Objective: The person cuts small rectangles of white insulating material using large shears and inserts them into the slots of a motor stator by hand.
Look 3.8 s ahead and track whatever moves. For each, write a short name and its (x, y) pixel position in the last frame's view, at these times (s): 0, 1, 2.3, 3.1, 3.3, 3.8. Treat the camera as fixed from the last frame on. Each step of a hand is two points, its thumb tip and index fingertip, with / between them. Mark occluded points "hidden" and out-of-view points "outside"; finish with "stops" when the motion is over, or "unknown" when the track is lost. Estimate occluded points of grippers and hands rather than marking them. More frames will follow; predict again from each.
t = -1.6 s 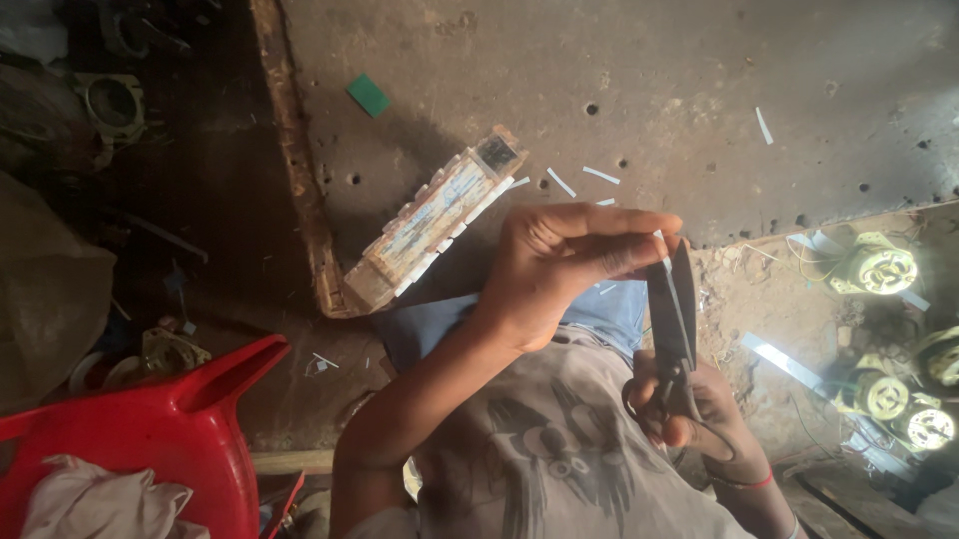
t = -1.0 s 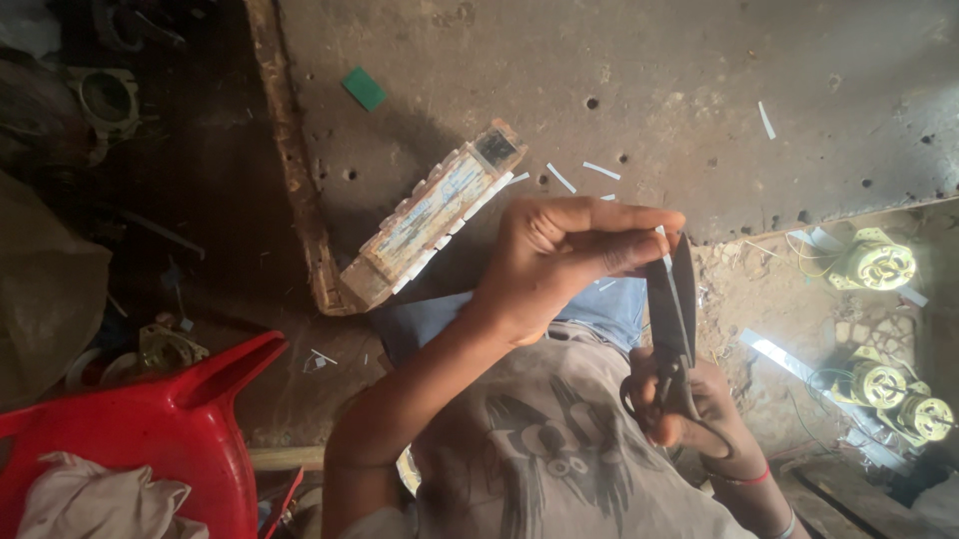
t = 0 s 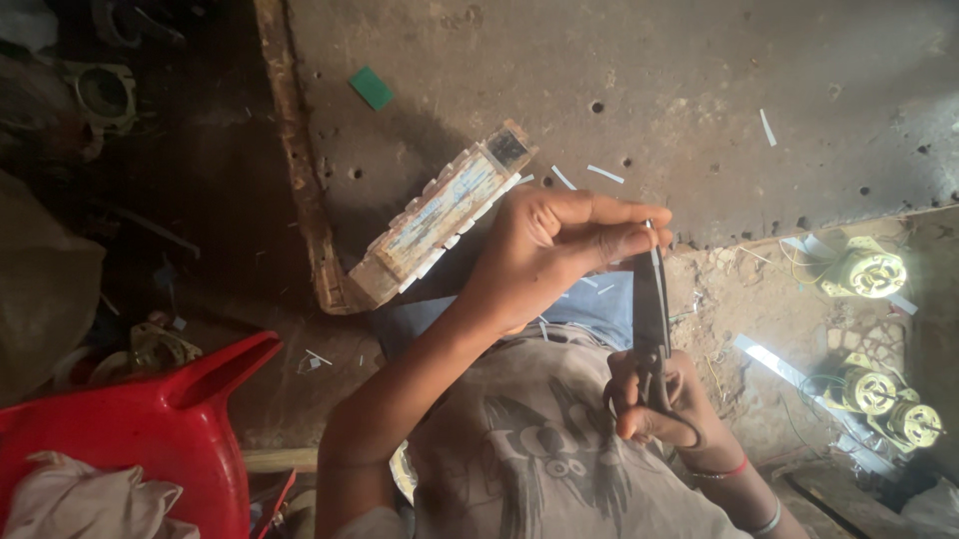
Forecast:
large metal shears: (655, 350) (727, 345) (813, 275) (780, 118) stops
small white insulation piece: (652, 240) (655, 224) (623, 228) (612, 307) (623, 306) (521, 227)
left hand: (641, 243)/(658, 215) (655, 234)/(653, 205) (614, 227)/(639, 204) (596, 309)/(596, 298) (612, 353)/(609, 323) (431, 303)/(411, 295)
right hand: (618, 424)/(633, 409) (678, 414)/(664, 371) (725, 306)/(754, 287) (632, 314)/(635, 300) (648, 315)/(650, 307) (548, 245)/(547, 229)

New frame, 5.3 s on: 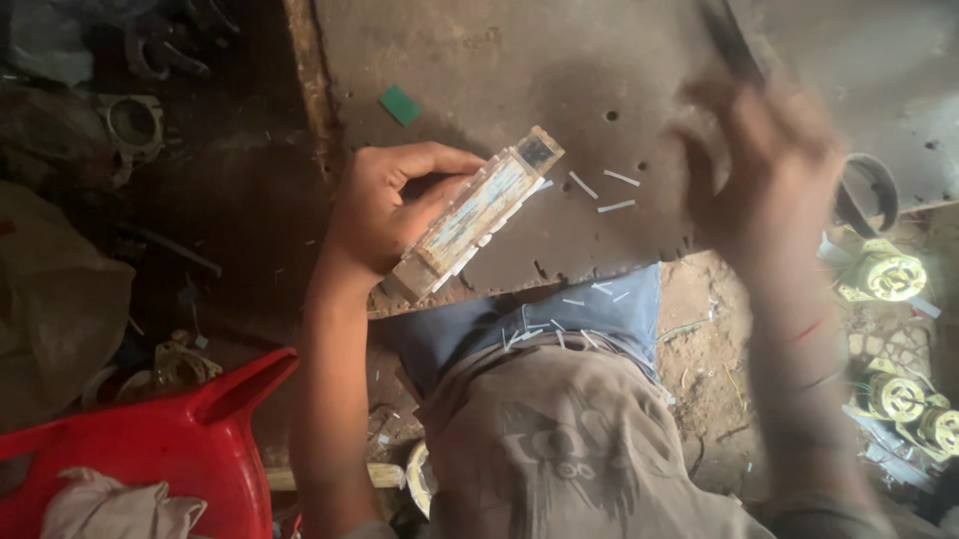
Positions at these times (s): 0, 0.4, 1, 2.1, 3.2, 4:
large metal shears: (757, 93) (757, 93) (824, 144) (700, 360) (725, 368) (693, 362)
small white insulation piece: hidden hidden (664, 129) (691, 236) (664, 216) (685, 255)
left hand: (463, 182)/(479, 166) (323, 196)/(306, 172) (640, 200)/(654, 153) (678, 236)/(697, 212) (667, 227)/(666, 191) (671, 258)/(689, 230)

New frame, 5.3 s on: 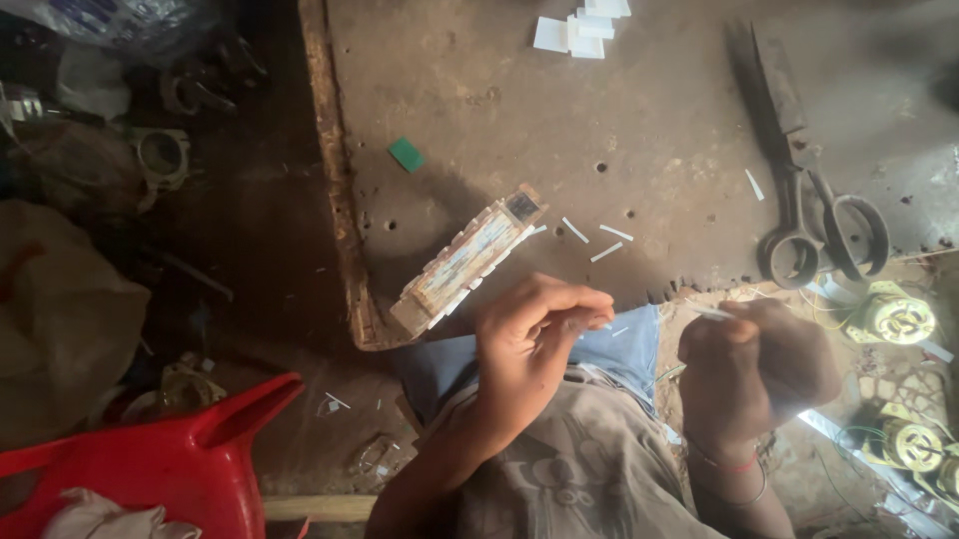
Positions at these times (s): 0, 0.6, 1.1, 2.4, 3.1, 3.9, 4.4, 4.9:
large metal shears: (796, 157) (796, 157) (796, 157) (796, 157) (796, 157) (796, 157) (792, 185) (689, 404)
small white insulation piece: (710, 313) (703, 336) (628, 337) hidden hidden hidden hidden hidden
small white insulation piece: hidden hidden hidden hidden hidden (583, 192) (591, 212) (632, 241)
left hand: (594, 306)/(606, 293) (595, 332)/(605, 308) (614, 374)/(630, 349) (440, 197)/(456, 199) (455, 219)/(469, 209) (329, 280)/(302, 259) (597, 247)/(618, 202) (615, 249)/(631, 230)
right hand: (733, 324)/(729, 319) (718, 338)/(739, 335) (654, 348)/(654, 341) (513, 273)/(506, 265) (541, 244)/(550, 230) (729, 229)/(719, 206) (805, 269)/(796, 262) (705, 454)/(656, 428)

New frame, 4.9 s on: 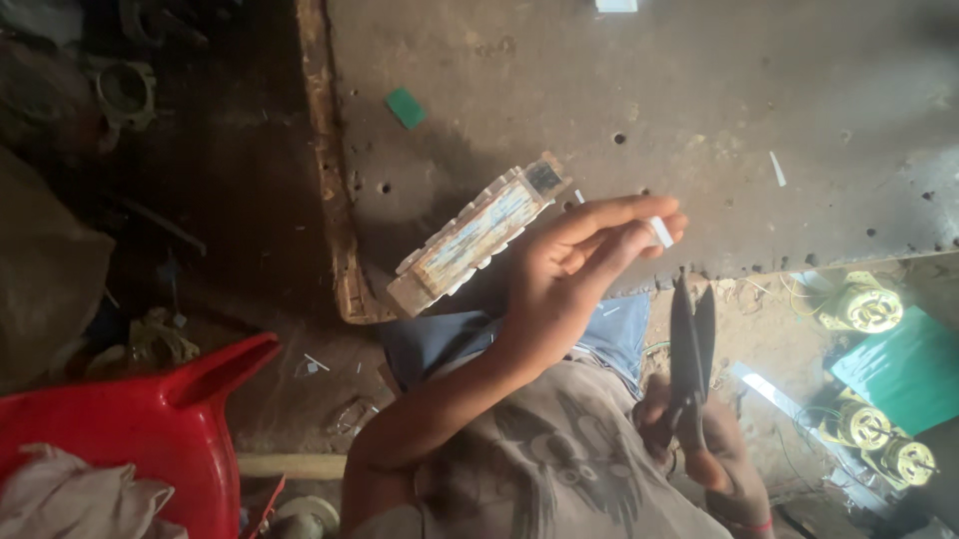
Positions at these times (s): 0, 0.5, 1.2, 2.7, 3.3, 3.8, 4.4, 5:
large metal shears: (692, 397) (682, 391) (679, 383) (673, 378) (817, 164) (834, 162) stops
small white insulation piece: (659, 231) (677, 275) (681, 268) (680, 275) (645, 255) (676, 288) (608, 348) (508, 250)
left hand: (643, 238)/(662, 219) (666, 277)/(684, 253) (671, 269)/(686, 248) (662, 273)/(680, 252) (642, 265)/(655, 238) (622, 310)/(625, 274) (633, 386)/(633, 353) (414, 385)/(373, 254)
right hand: (706, 447)/(652, 417) (703, 461)/(643, 416) (663, 446)/(645, 421) (644, 436)/(635, 414) (803, 263)/(823, 236) (707, 304)/(705, 303) (652, 345)/(652, 338) (540, 264)/(522, 253)

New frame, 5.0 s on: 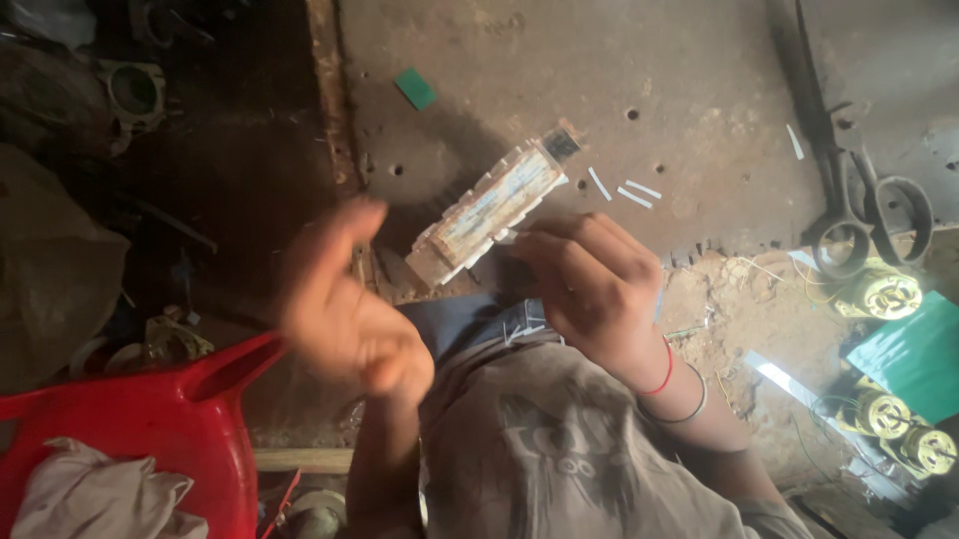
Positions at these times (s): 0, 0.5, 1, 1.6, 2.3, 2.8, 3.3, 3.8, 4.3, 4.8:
large metal shears: (841, 138) (841, 138) (841, 138) (841, 138) (856, 152) (768, 329) (696, 376) (690, 368) (689, 368) (687, 376)
small white insulation piece: hidden hidden hidden hidden (641, 86) (643, 148) (695, 225) (694, 252) (696, 236) (677, 236)
left hand: (411, 377)/(366, 243) (469, 314)/(439, 159) (473, 322)/(444, 165) (479, 311)/(418, 159) (618, 230)/(650, 167) (649, 186)/(652, 158) (670, 222)/(681, 199) (669, 252)/(682, 221) (676, 249)/(688, 217) (658, 229)/(671, 205)
right hand: (540, 250)/(520, 239) (522, 249)/(526, 241) (539, 234)/(556, 243) (652, 38)/outside (844, 252)/(841, 234) (715, 362)/(709, 337) (720, 456)/(641, 409) (704, 441)/(643, 403) (659, 427)/(654, 401) (708, 452)/(646, 408)

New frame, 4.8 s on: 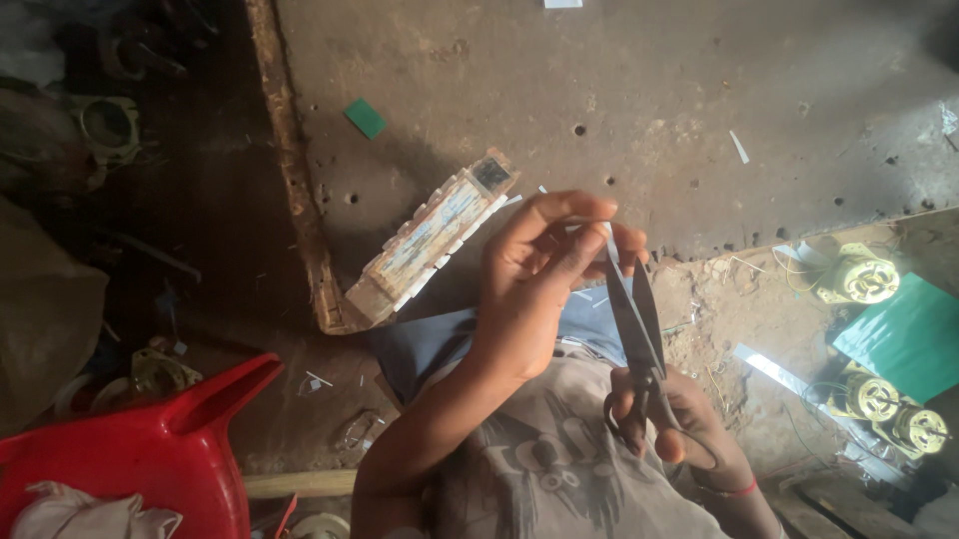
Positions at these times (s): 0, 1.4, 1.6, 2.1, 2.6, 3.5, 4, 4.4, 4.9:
large metal shears: (649, 374) (812, 164) (758, 112) (771, 106) stops
small white insulation piece: (610, 241) (594, 244) (611, 266) (628, 281) (632, 293) (566, 317) (451, 262) hidden hidden
left hand: (598, 235)/(611, 211) (587, 251)/(604, 225) (607, 273)/(615, 239) (607, 288)/(602, 263) (599, 294)/(604, 269) (570, 336)/(550, 317) (334, 349)/(311, 252) (393, 335)/(377, 222) (457, 277)/(366, 211)
right hand: (677, 448)/(622, 410) (753, 252)/(818, 190) (751, 210)/(784, 181) (689, 268)/(683, 278) (636, 307)/(660, 289) (571, 345)/(581, 311) (479, 269)/(464, 260) (459, 279)/(477, 261) (473, 254)/(492, 257)

